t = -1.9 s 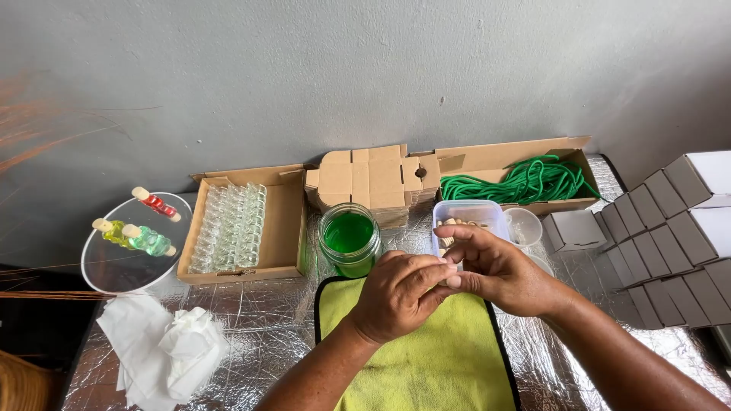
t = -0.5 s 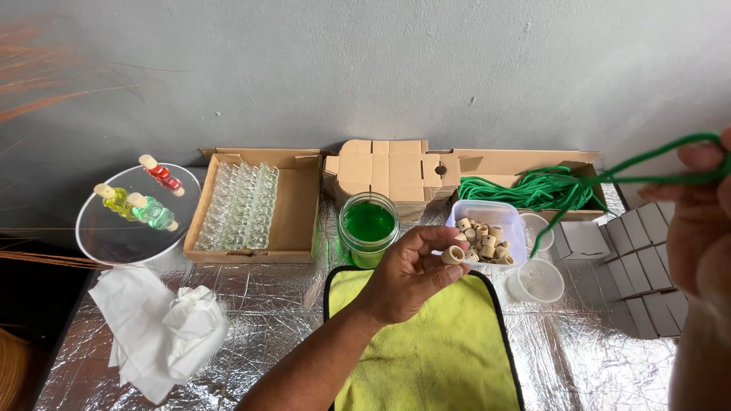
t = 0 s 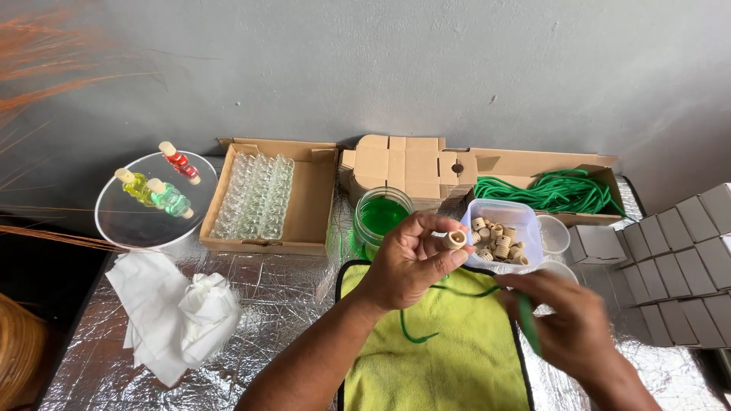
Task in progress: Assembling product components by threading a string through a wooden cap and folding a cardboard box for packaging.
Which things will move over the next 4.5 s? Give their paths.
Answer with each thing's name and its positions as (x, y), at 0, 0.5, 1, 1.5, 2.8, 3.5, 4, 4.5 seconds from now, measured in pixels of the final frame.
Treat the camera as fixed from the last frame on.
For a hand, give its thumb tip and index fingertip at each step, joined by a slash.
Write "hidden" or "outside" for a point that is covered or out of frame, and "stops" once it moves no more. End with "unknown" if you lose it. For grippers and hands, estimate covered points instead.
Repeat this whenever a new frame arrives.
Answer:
wooden cap: (456, 239) (466, 237) (459, 231) (453, 224) (462, 238) (462, 239) (464, 239) (469, 238)
green string: (468, 292) (426, 309) (428, 291) (440, 297) (413, 315) stops
left hand: (458, 257)/(456, 235) (462, 252)/(470, 231) (455, 244)/(465, 220) (443, 234)/(456, 211) (461, 253)/(462, 228) (464, 253)/(463, 229) (466, 254)/(457, 233) (461, 241)/(460, 236)
right hand: (499, 304)/(498, 282) (452, 318)/(450, 292) (455, 296)/(453, 287) (480, 281)/(476, 276) (476, 242)/(480, 244) (473, 243)/(472, 237) (472, 246)/(469, 227) (476, 245)/(473, 226)

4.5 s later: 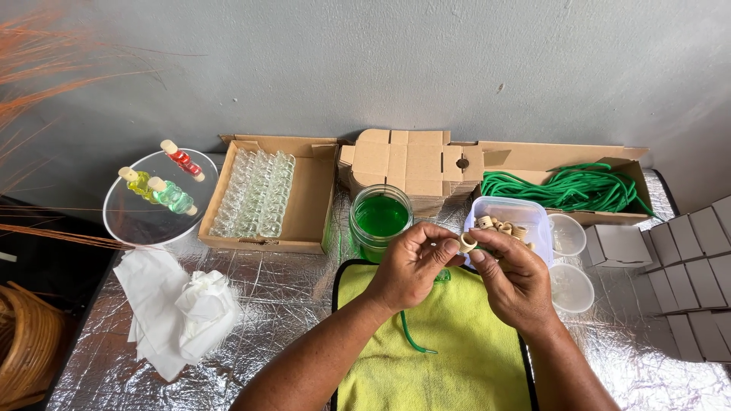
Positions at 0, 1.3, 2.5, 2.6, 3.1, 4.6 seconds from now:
wooden cap: (467, 242) (476, 249) (481, 246) (482, 246) (480, 243) (489, 234)
green string: (405, 324) (411, 329) (408, 315) (411, 310) (438, 267) (458, 234)
left hand: (458, 245)/(459, 240) (446, 243)/(448, 248) (436, 234)/(434, 246) (431, 231)/(429, 243) (401, 227)/(392, 238) (345, 228)/(334, 244)
right hand: (475, 250)/(473, 229) (461, 256)/(466, 231) (469, 249)/(473, 228) (470, 248)/(473, 227) (469, 247)/(471, 226) (479, 240)/(483, 218)

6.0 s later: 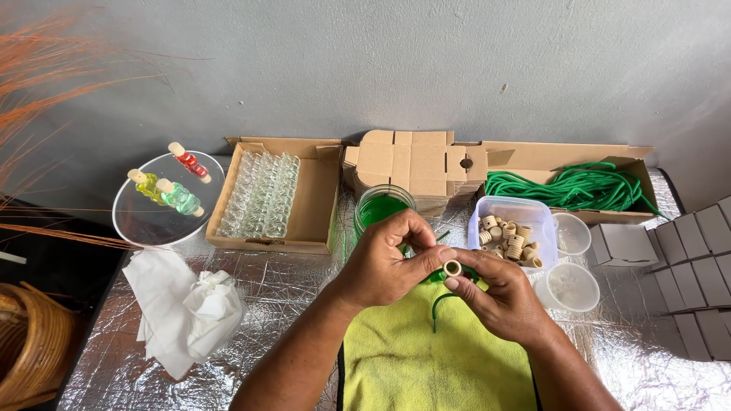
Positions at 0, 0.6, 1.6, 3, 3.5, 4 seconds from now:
wooden cap: (452, 268) (461, 268) (431, 226) (407, 328) (435, 327) (447, 319)
green string: (440, 280) (442, 280) (456, 243) (479, 282) (489, 273) (488, 269)
left hand: (447, 253)/(429, 250) (448, 261)/(444, 256) (434, 248)/(431, 230) (460, 283)/(456, 298) (474, 280)/(473, 296) (477, 269)/(475, 291)
right hand: (448, 283)/(440, 251) (458, 281)/(448, 254) (453, 284)/(442, 242) (509, 283)/(501, 269) (503, 280)/(501, 259) (503, 268)/(501, 254)

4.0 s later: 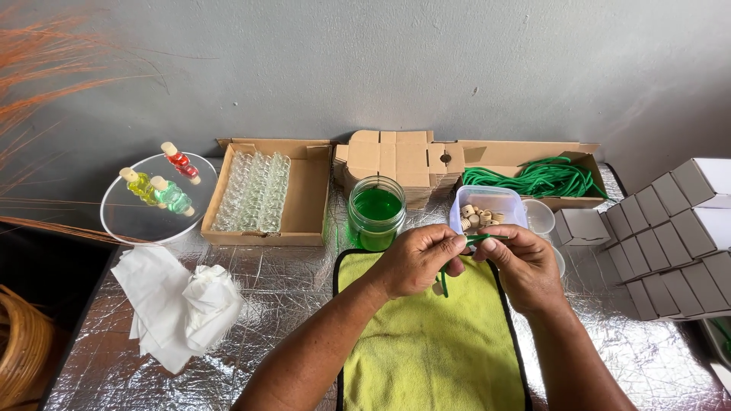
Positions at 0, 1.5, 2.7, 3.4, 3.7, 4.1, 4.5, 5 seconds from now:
wooden cap: (439, 288) hidden (446, 213) (486, 247) (489, 247) (487, 249) (486, 250) (485, 256)
green string: (472, 240) (472, 242) (449, 284) (474, 254) (476, 244) (467, 243) (465, 248) (465, 261)
left hand: (463, 237)/(462, 258) (462, 239)/(456, 239) (450, 231)/(465, 241) (477, 271)/(481, 285) (476, 253)/(478, 273) (472, 254)/(471, 258) (468, 264)/(466, 267) (471, 280)/(459, 284)
right hand: (484, 240)/(482, 229) (494, 235)/(496, 227) (452, 347)/(449, 339) (505, 265)/(492, 230) (486, 257)/(484, 231) (480, 255)/(488, 232) (483, 257)/(488, 234) (487, 265)/(481, 242)

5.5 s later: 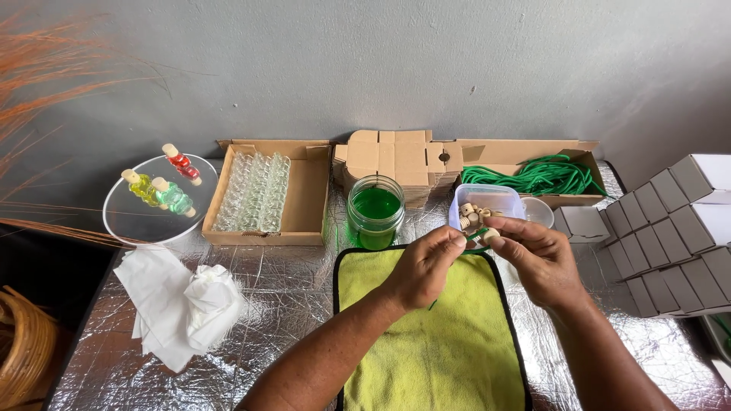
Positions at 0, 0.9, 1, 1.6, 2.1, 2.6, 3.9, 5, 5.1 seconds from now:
wooden cap: (490, 235) (483, 227) (481, 223) (460, 217) (407, 205) (473, 297) hidden hidden hidden
green string: (474, 239) (467, 232) (466, 233) (458, 229) (454, 262) (498, 274) (478, 239) (463, 220) (464, 219)
left hand: (462, 238)/(466, 253) (449, 229)/(467, 238) (454, 227)/(479, 240) (460, 240)/(479, 248) (425, 224)/(442, 228) (450, 252)/(470, 240) (475, 248)/(484, 258) (452, 227)/(465, 238) (452, 227)/(466, 239)
right hand: (490, 241)/(487, 218) (479, 230)/(478, 210) (477, 226)/(476, 208) (485, 227)/(476, 201) (488, 289)/(478, 270) (512, 286)/(505, 265) (489, 246)/(480, 230) (504, 212)/(496, 211) (510, 218)/(503, 215)

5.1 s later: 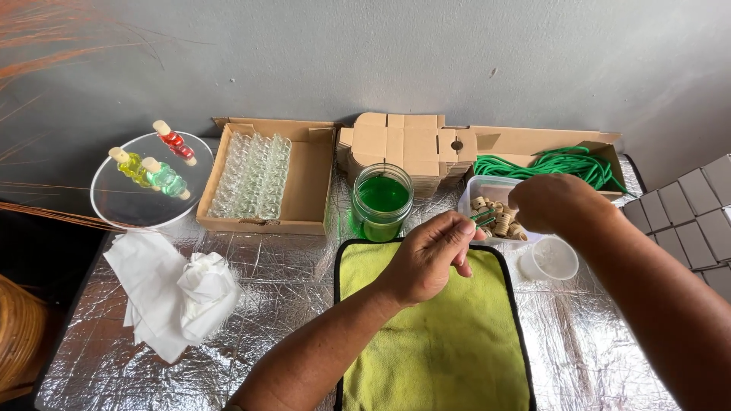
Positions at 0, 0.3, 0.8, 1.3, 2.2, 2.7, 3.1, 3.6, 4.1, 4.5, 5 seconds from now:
green string: (481, 217) (484, 220) (479, 217) (479, 223) (475, 227) (478, 221) (480, 226) (485, 231) (485, 230) (485, 232) (479, 235)
small wooden bead: hidden hidden hidden (488, 223) (492, 221) (494, 220) (497, 221) (500, 223) (503, 224) (494, 227) (484, 233)
left hand: (468, 225)/(481, 238) (468, 228)/(481, 240) (468, 227)/(477, 238) (473, 226)/(478, 238) (479, 229)/(479, 245) (468, 226)/(473, 243) (476, 228)/(476, 245) (477, 235)/(483, 253) (479, 237)/(479, 253) (475, 236)/(473, 248) (473, 235)/(470, 245)
right hand: (522, 212)/(515, 208) (525, 224)/(526, 220) (503, 203)/(502, 201) (491, 223)/(478, 210) (492, 227)/(488, 215) (488, 228)/(485, 211) (489, 229)/(480, 221) (496, 230)/(484, 230) (499, 233)/(495, 217) (497, 234)/(490, 221) (487, 241)/(481, 227)

